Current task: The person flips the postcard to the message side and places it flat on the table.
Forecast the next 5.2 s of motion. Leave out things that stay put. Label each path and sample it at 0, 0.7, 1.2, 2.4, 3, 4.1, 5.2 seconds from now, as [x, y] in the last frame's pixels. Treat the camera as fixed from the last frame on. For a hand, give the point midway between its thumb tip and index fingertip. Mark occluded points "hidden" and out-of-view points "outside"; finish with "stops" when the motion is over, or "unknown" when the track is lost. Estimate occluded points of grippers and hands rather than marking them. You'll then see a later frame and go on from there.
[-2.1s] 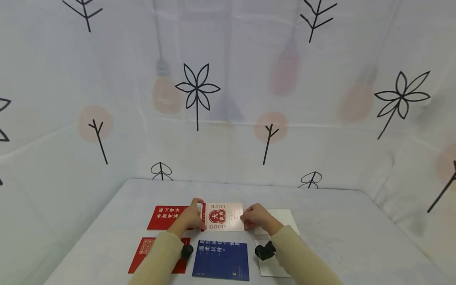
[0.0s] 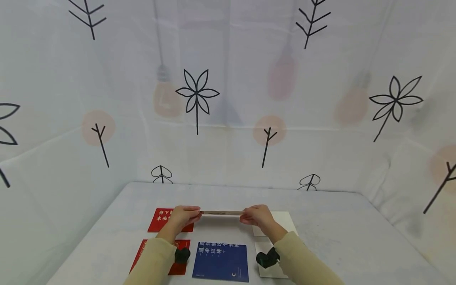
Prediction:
left hand: [205, 211] [205, 213] [207, 219] [206, 219] [204, 217] [205, 226] [204, 254]
right hand: [249, 214] [248, 217] [248, 221] [247, 224] [245, 222] [241, 237] [248, 258]

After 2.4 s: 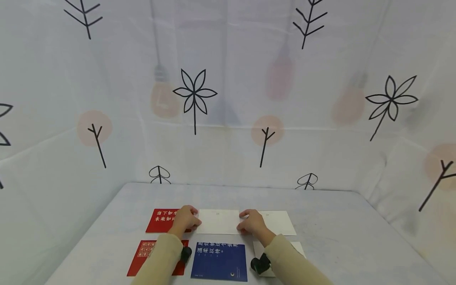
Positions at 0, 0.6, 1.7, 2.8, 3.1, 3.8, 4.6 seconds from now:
blue postcard with white back: [219, 260] [219, 260] [219, 260] [219, 260] [219, 260] [219, 259] [217, 247]
left hand: [204, 219] [203, 217] [203, 226] [203, 254] [201, 256] [202, 251] [200, 244]
right hand: [245, 224] [243, 222] [240, 236] [246, 258] [247, 258] [247, 252] [247, 246]

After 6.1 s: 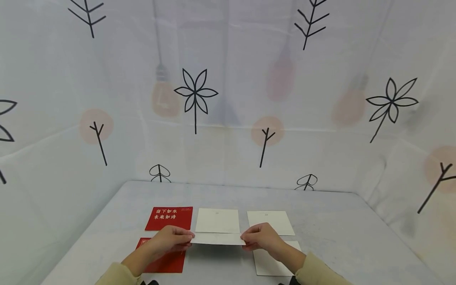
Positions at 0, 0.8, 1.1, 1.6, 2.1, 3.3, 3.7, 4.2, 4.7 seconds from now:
blue postcard with white back: [217, 238] [217, 244] [217, 247] [217, 252] stops
left hand: [200, 237] [199, 243] [199, 246] [199, 250] [199, 251] [193, 239] [186, 234] [177, 229] [169, 222]
right hand: [247, 240] [247, 243] [247, 247] [247, 251] [246, 252] [238, 241] [232, 236] [224, 230] [216, 228]

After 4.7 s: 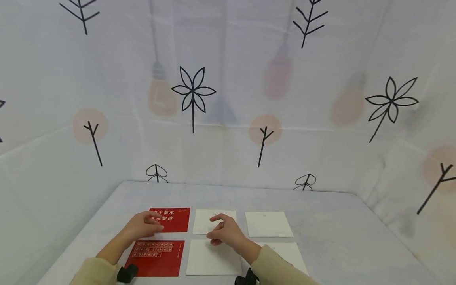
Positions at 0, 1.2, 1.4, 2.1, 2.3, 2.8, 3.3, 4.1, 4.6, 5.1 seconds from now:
red postcard with two lines of large characters: [167, 220] [167, 220] [167, 220] [166, 218] [166, 217] [166, 216] [165, 212] stops
left hand: [166, 223] [154, 217] [153, 218] [153, 220] [152, 219] [152, 217] [149, 217] [147, 212] stops
right hand: [213, 229] [199, 214] [195, 214] [193, 214] [193, 215] [193, 212] stops

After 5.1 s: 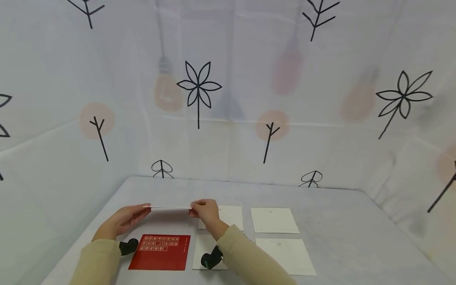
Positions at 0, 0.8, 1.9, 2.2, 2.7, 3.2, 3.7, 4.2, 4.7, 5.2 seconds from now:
left hand: [154, 206] [157, 210] [157, 213] [157, 213] [157, 213] [153, 211] [148, 215] [152, 225] [147, 241] [144, 249]
right hand: [196, 206] [199, 209] [197, 217] [197, 218] [197, 217] [195, 215] [190, 222] [185, 234] [186, 246] [189, 251]

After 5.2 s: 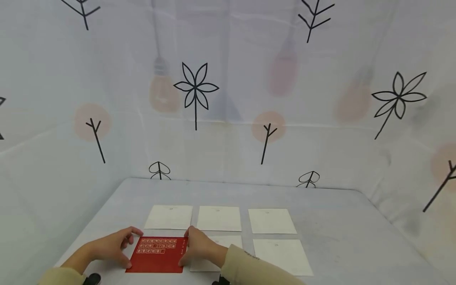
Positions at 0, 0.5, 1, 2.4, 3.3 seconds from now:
red postcard with boxed characters: [157, 254] [157, 254] [155, 249] [154, 229] [157, 245]
left hand: [141, 251] [142, 249] [141, 236] [133, 228] [138, 244]
right hand: [186, 252] [190, 250] [186, 241] [184, 233] [188, 240]

